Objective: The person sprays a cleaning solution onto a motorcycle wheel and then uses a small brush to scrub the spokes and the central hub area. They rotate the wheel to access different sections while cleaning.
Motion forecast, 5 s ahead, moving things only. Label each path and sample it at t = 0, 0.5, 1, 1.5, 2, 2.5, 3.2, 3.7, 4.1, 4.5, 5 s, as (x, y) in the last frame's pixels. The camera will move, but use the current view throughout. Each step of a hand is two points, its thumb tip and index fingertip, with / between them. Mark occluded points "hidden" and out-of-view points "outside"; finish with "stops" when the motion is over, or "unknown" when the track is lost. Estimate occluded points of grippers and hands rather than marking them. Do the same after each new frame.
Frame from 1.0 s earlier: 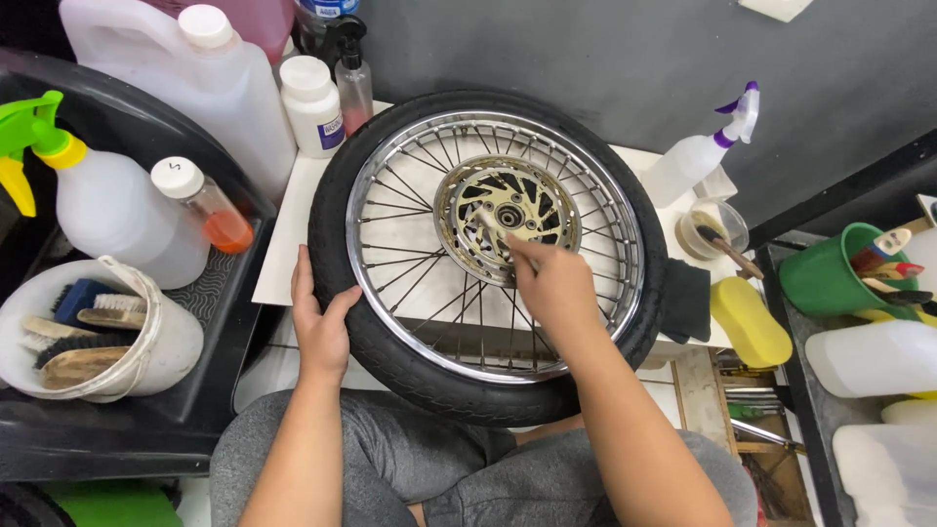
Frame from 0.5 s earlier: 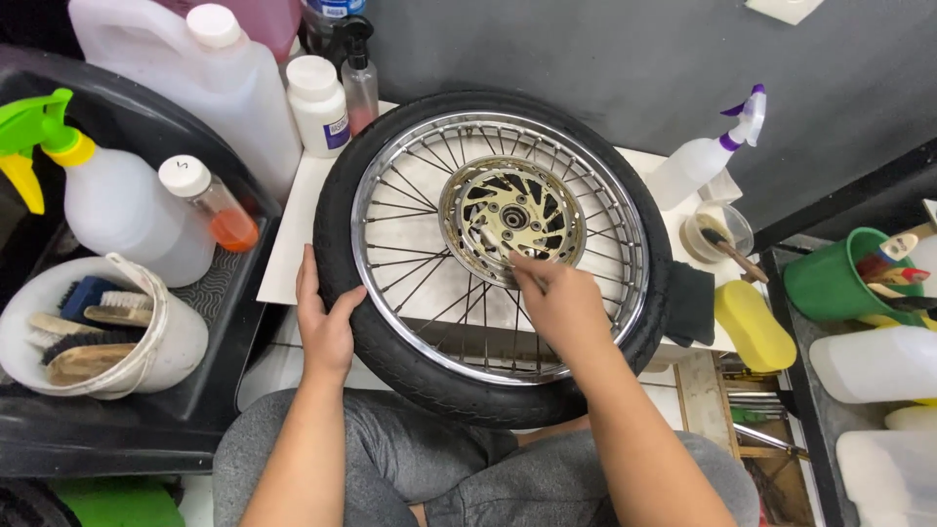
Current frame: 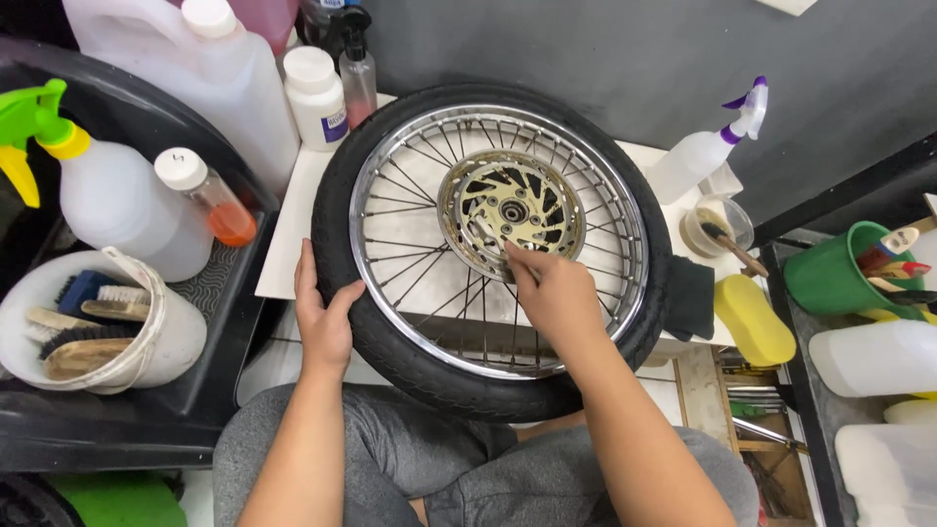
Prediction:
small toothbrush-style scrub brush: (499, 242) (502, 264) (519, 251) (519, 262) (515, 278) (527, 265) (538, 222) (528, 228) (536, 222) (533, 216) (525, 220)
right hand: (515, 267)/(507, 253) (516, 288)/(506, 275) (531, 275)/(524, 259) (530, 283)/(523, 270) (533, 307)/(521, 291) (544, 292)/(536, 277) (549, 246)/(539, 233) (542, 249)/(533, 235) (548, 247)/(538, 231) (541, 242)/(531, 231) (529, 244)/(521, 230)

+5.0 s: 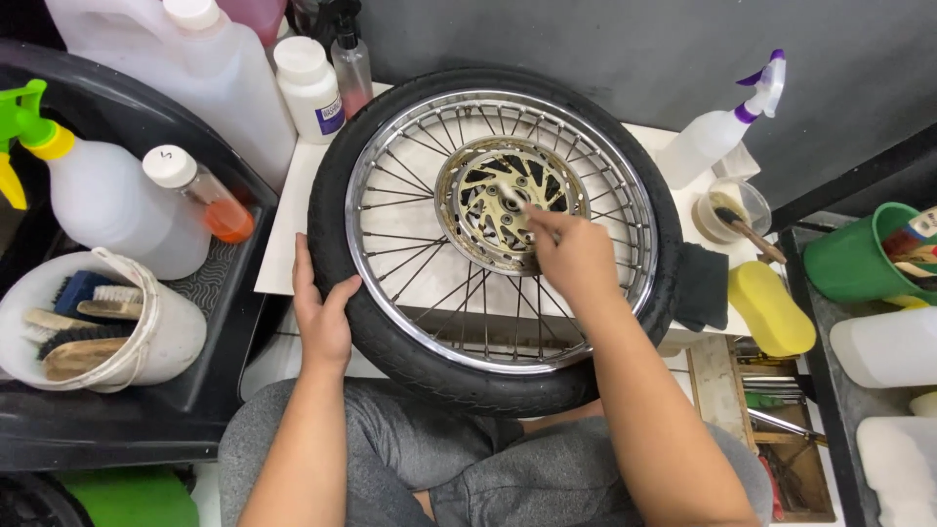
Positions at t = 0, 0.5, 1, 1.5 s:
small toothbrush-style scrub brush: (524, 208) (519, 239) (518, 266) (521, 262)
left hand: (355, 276)/(297, 234) (355, 281)/(302, 235) (360, 286)/(305, 244) (360, 293)/(309, 252)
right hand: (528, 233)/(521, 219) (539, 263)/(530, 244) (533, 287)/(524, 271) (536, 286)/(527, 266)

